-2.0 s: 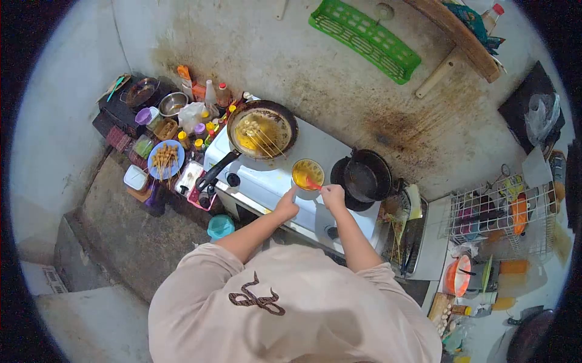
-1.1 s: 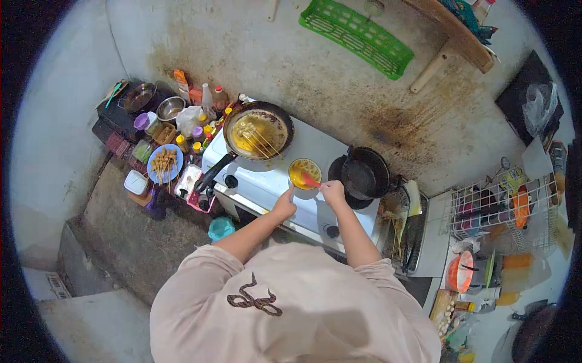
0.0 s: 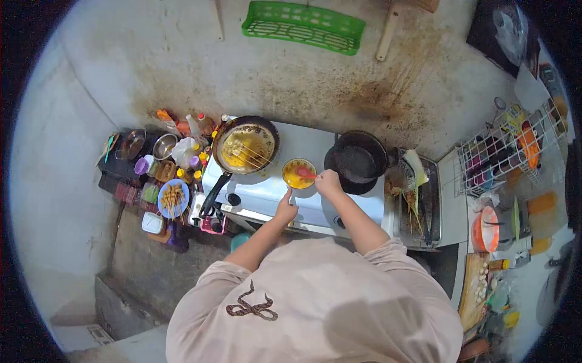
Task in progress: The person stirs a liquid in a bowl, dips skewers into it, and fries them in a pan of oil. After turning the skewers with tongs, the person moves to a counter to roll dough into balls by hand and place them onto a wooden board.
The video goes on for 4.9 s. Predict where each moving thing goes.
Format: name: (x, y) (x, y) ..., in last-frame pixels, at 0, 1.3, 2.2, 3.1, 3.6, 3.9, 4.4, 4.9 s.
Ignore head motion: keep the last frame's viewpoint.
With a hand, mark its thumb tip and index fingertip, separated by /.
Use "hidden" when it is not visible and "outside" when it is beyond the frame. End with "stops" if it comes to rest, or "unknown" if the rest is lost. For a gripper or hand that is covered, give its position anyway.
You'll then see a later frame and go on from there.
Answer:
black tongs: (428, 216) (428, 216) (428, 216) (428, 216) (428, 216) (428, 216) (433, 222) (266, 176)
left hand: (298, 208)/(290, 187) (299, 210)/(292, 188) (297, 209)/(290, 187) (293, 208)/(289, 186) (305, 234)/(310, 217) (325, 246)/(324, 232) (318, 255)/(318, 242) (248, 255)/(250, 244)
right hand: (318, 179)/(320, 182) (314, 181)/(319, 181) (315, 183)/(319, 181) (311, 179)/(319, 183) (427, 225)/(431, 220) (428, 228)/(443, 223) (433, 237)/(441, 235) (286, 205)/(292, 187)

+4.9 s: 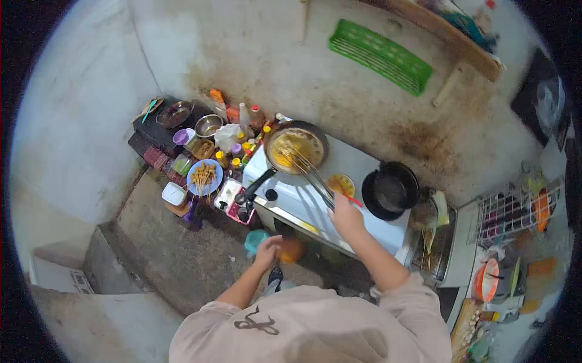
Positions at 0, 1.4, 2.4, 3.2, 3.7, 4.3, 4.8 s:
black tongs: (315, 181) (298, 157) (310, 157) (309, 158) (304, 163) (317, 159) (307, 157)
left hand: (274, 249)/(279, 240) (220, 258)/(218, 247) (221, 277)/(217, 265) (221, 284)/(216, 273) (223, 282)/(218, 271) (222, 286)/(217, 275) (220, 287)/(215, 276)
right hand: (331, 212)/(340, 198) (304, 174)/(314, 169) (322, 169)/(330, 178) (321, 171)/(331, 179) (311, 181)/(321, 180) (322, 171)/(333, 174) (309, 175)/(317, 176)

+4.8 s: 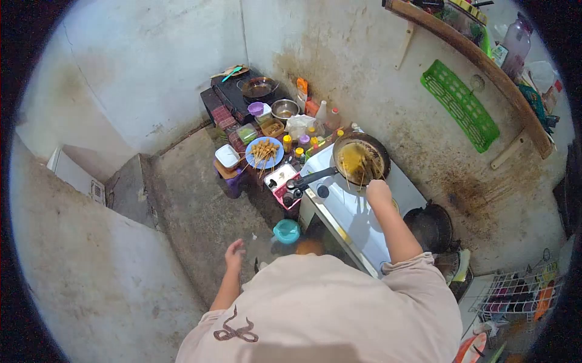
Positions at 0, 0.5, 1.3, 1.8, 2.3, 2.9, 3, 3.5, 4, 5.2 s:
black tongs: (370, 171) (363, 170) (373, 175) (383, 176) (378, 176) (474, 278) (469, 304) (442, 317) (437, 316) (436, 318)
bunch of food skewers: (361, 168) (354, 166) (350, 166) stops
left hand: (241, 252)/(241, 240) (244, 246)/(245, 235) (244, 250)/(244, 239) (247, 248)/(248, 237) (257, 233)/(258, 228) (278, 230)/(276, 226) (284, 234)/(283, 229) (313, 264)/(311, 262) (297, 240)/(298, 238) (324, 190)/(319, 192)
right hand: (368, 185)/(374, 189) (364, 184)/(370, 188) (374, 192)/(381, 195) (386, 192)/(392, 197) (382, 194)/(382, 201) (473, 297)/(462, 293) (464, 317)/(454, 319) (434, 327)/(437, 331) (433, 323)/(441, 326) (386, 302)/(398, 301)

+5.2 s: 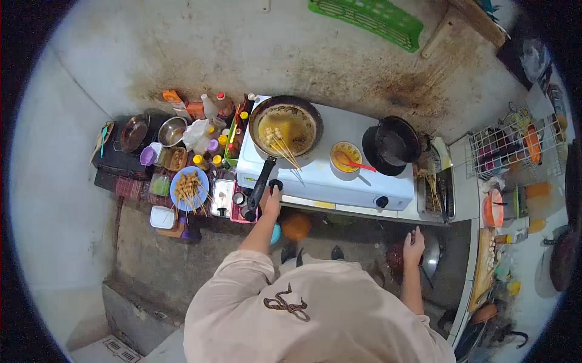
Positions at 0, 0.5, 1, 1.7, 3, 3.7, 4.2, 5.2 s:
red plastic spoon: (356, 164) (356, 164) (361, 159) (372, 140) (294, 127) (288, 124) (281, 124) (329, 125)
left hand: (277, 187)/(273, 191) (276, 203)/(269, 204) (266, 248)/(266, 247) (261, 261)/(261, 258) (254, 289)/(255, 287) (256, 289)/(256, 287) (257, 289)/(257, 287) (256, 283)/(257, 281)
right hand: (410, 235)/(418, 227) (367, 186)/(373, 182) (374, 155)/(370, 158) (400, 140)/(392, 141) (304, 115)/(303, 120) (290, 122)/(292, 119) (285, 123)/(285, 120) (343, 127)/(342, 123)

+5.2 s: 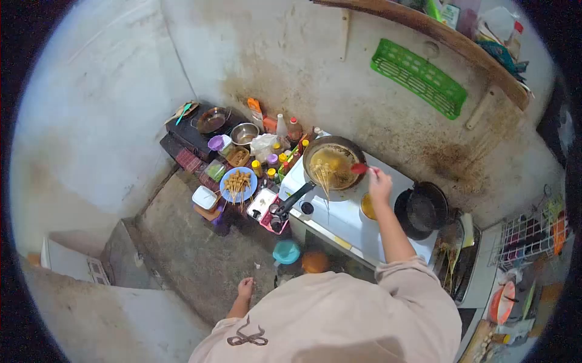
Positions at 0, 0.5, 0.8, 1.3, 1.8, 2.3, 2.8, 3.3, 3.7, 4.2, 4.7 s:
red plastic spoon: (365, 169) (386, 208) (390, 206) (388, 207) (402, 201) (386, 209) (398, 204) (402, 185) (334, 163) (311, 158) (308, 158)
left hand: (252, 280)/(253, 279) (257, 267)/(259, 267) (263, 263)/(263, 262) (260, 263)/(260, 263) (264, 256)/(265, 256) (267, 259)/(268, 258) (262, 257)/(263, 258) (264, 257)/(264, 257) (250, 279)/(251, 280) (238, 291)/(239, 292) (238, 286)/(240, 286)
right hand: (372, 171)/(373, 169) (394, 206)/(392, 209) (408, 208)/(400, 210) (401, 206)/(395, 210) (425, 202)/(419, 203) (397, 205)/(393, 210) (417, 203)/(410, 207) (429, 185)/(422, 186) (352, 155)/(349, 159) (315, 153)/(319, 156) (310, 155)/(313, 155)

